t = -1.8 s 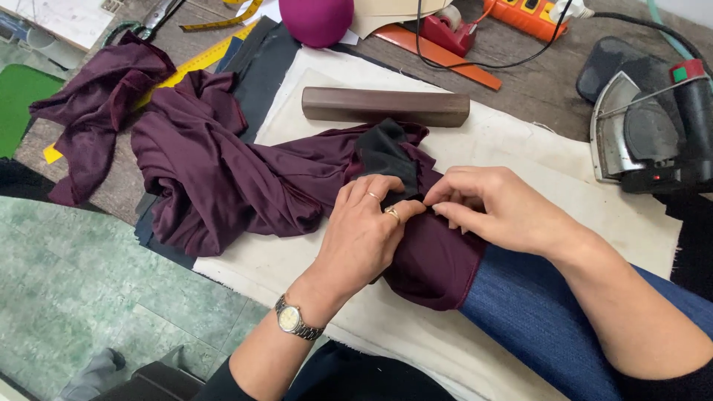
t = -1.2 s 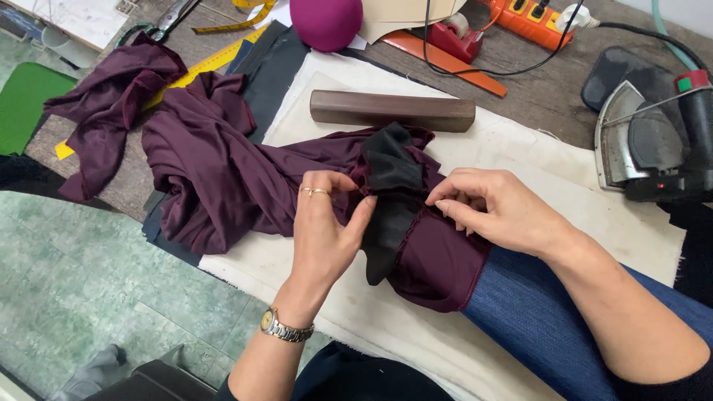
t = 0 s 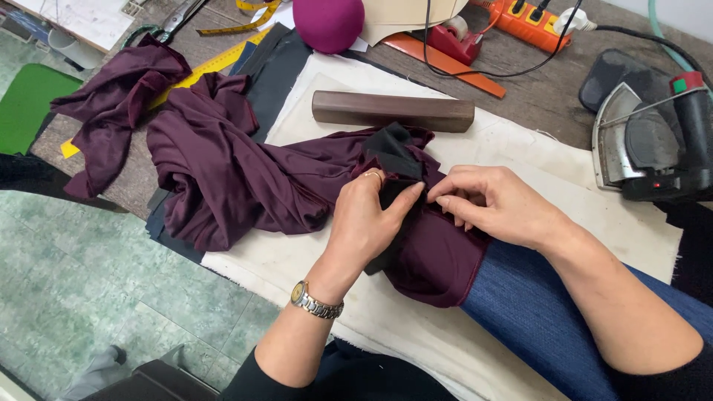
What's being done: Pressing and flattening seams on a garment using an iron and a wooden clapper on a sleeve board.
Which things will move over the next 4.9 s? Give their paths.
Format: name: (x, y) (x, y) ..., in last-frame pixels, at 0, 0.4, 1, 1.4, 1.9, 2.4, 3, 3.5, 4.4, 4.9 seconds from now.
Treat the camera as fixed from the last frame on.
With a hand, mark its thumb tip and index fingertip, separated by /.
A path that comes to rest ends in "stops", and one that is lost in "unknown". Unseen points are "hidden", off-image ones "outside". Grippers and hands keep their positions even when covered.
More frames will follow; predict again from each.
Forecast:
left hand: (424, 186)/(389, 209) (432, 189)/(386, 207) (430, 197)/(401, 192) (426, 200)/(401, 192) (426, 205)/(406, 189) (425, 211)/(410, 184) (429, 211)/(411, 186) (428, 214)/(421, 192) (427, 195)/(430, 203) (452, 220)/(449, 226)
right hand: (442, 200)/(427, 203) (444, 205)/(429, 210) (447, 195)/(434, 205) (445, 190)/(437, 201) (449, 189)/(437, 198) (449, 204)/(439, 206) (443, 200)/(433, 189) (450, 197)/(441, 199) (461, 201)/(443, 204) (475, 213)/(471, 215)

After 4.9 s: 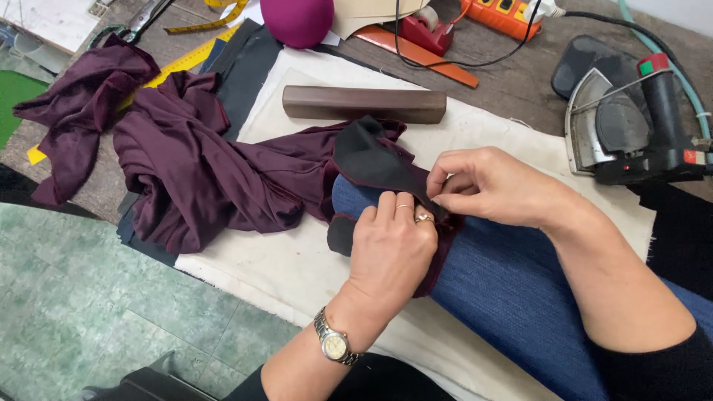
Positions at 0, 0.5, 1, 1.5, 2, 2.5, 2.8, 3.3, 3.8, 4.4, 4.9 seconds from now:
left hand: (418, 210)/(415, 217) (424, 220)/(418, 213) (434, 240)/(422, 201) (427, 233)/(421, 203) (424, 230)/(422, 202) (424, 215)/(423, 209) (426, 233)/(426, 210) (435, 256)/(437, 208) (431, 253)/(443, 211) (428, 262)/(435, 229) (428, 253)/(444, 213)
right hand: (442, 203)/(438, 205) (446, 192)/(435, 198) (444, 181)/(437, 194) (450, 201)/(435, 196) (455, 216)/(423, 171) (451, 214)/(442, 213) (461, 220)/(455, 221) (465, 222)/(454, 220) (470, 221)/(455, 221) (380, 166)/(378, 175) (460, 150)/(463, 157)

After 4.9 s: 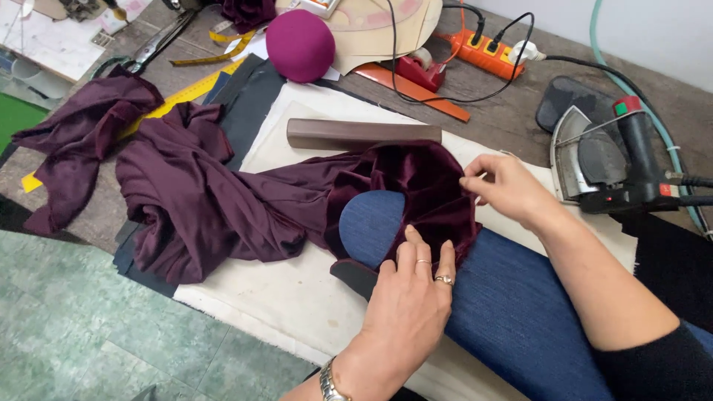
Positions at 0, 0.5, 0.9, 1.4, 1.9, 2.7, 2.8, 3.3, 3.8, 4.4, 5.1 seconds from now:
burgundy velvet garment: (285, 203) (290, 202) (292, 203) (291, 213) (285, 202) (310, 208) (309, 211) (281, 200) (292, 210) (290, 210) (280, 202)
left hand: (436, 282)/(449, 242) (439, 285)/(451, 242) (440, 285)/(449, 242) (384, 320)/(379, 310) (397, 172)/(398, 180) (404, 185)/(399, 185) (395, 183)/(390, 183) (382, 187)/(374, 187) (414, 231)/(402, 233) (416, 236)/(417, 223) (384, 182)/(395, 177)
right hand: (460, 182)/(464, 188) (482, 245)/(462, 238) (479, 257)/(456, 249) (483, 256)/(454, 261) (474, 257)/(452, 265) (476, 254)/(451, 260) stops

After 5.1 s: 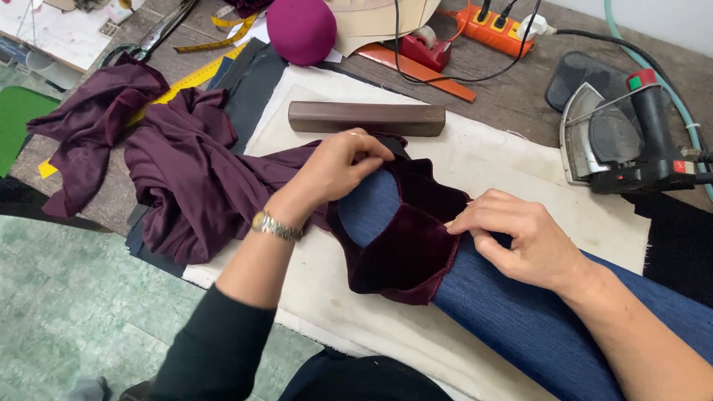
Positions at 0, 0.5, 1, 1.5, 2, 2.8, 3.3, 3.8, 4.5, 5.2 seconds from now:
burgundy velvet garment: (276, 178) (266, 175) (281, 187) (281, 192) (281, 191) (287, 191) (287, 191) (287, 188) (294, 180) (292, 178)
left hand: (381, 159)/(392, 154) (380, 166)/(393, 167) (372, 212)/(361, 215) (386, 234)/(378, 237) (383, 231)/(372, 231) (409, 207)/(390, 203) (426, 226)/(427, 219) (436, 268)/(445, 220) (438, 256)/(434, 209) (437, 266)/(457, 221)
right hand: (475, 227)/(449, 237) (476, 225)/(448, 235) (479, 226)/(449, 233) (477, 226)/(446, 233) (476, 225)/(447, 232) (473, 227)/(448, 237) (484, 237)/(458, 247) (492, 234)/(467, 242) (491, 232)/(472, 242) (498, 227)/(476, 239)

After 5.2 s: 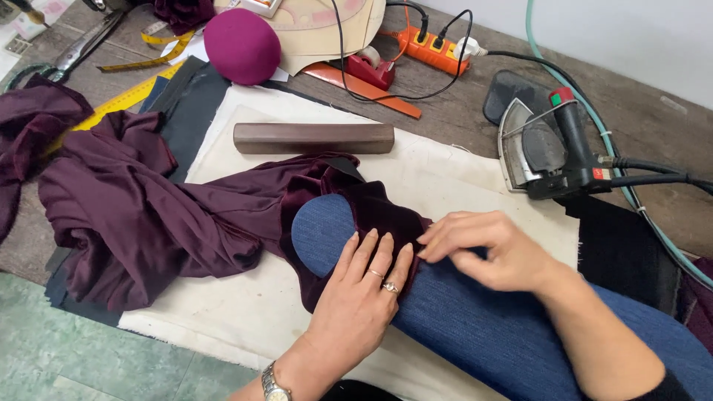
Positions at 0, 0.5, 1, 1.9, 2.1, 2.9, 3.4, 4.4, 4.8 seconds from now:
steam iron with black handle: (551, 147) (553, 149) (550, 152) (432, 236) (399, 243) (409, 249) (503, 270) (545, 166) (542, 161)
brown wooden clapper: (314, 138) (314, 138) (314, 138) (314, 138) (314, 138) (314, 140) (306, 137) (391, 242) (391, 209)
left hand: (394, 291)/(410, 246) (393, 288)/(414, 246) (404, 293)/(420, 251) (244, 323)/(245, 302) (236, 302)/(235, 285) (301, 151)/(296, 140) (311, 154)/(305, 128) (382, 274)/(407, 221) (364, 221)/(392, 178)
right hand: (448, 250)/(428, 263) (568, 130)/(580, 131) (547, 106)/(553, 127) (436, 215)/(441, 208) (385, 217)/(427, 224) (395, 238)/(452, 227) (506, 242)/(512, 245) (544, 127)/(556, 144) (575, 118)/(579, 125)

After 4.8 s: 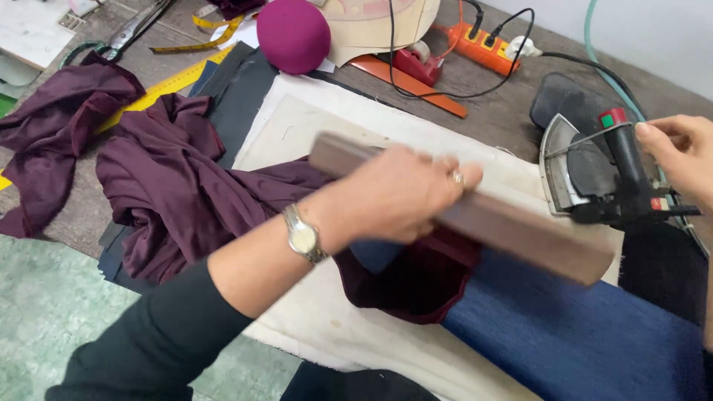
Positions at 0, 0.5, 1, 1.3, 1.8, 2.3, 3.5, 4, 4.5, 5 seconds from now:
burgundy velvet garment: (267, 195) (267, 195) (267, 195) (267, 195) (276, 190) (278, 199) (266, 207) (278, 213) (267, 195) (239, 215)
brown wooden clapper: (459, 208) (431, 235) (283, 104) (280, 114) stops
left hand: (426, 218)/(464, 178) (440, 280)/(465, 221) (316, 129)/(310, 88) (309, 129)/(311, 90) (341, 182)/(362, 209) (370, 205)/(366, 182) (335, 224)/(325, 223) (254, 183)/(261, 189) (318, 220)/(300, 186) (147, 161)/(137, 123)
right hand: (638, 126)/(640, 133) (537, 141)/(522, 151) (477, 174)/(467, 185) (468, 183)/(460, 194) (463, 188)/(456, 196) (458, 194)/(452, 202) (370, 181)/(378, 181) (361, 166)/(360, 171) (372, 168)/(371, 173) (378, 188)/(378, 178)

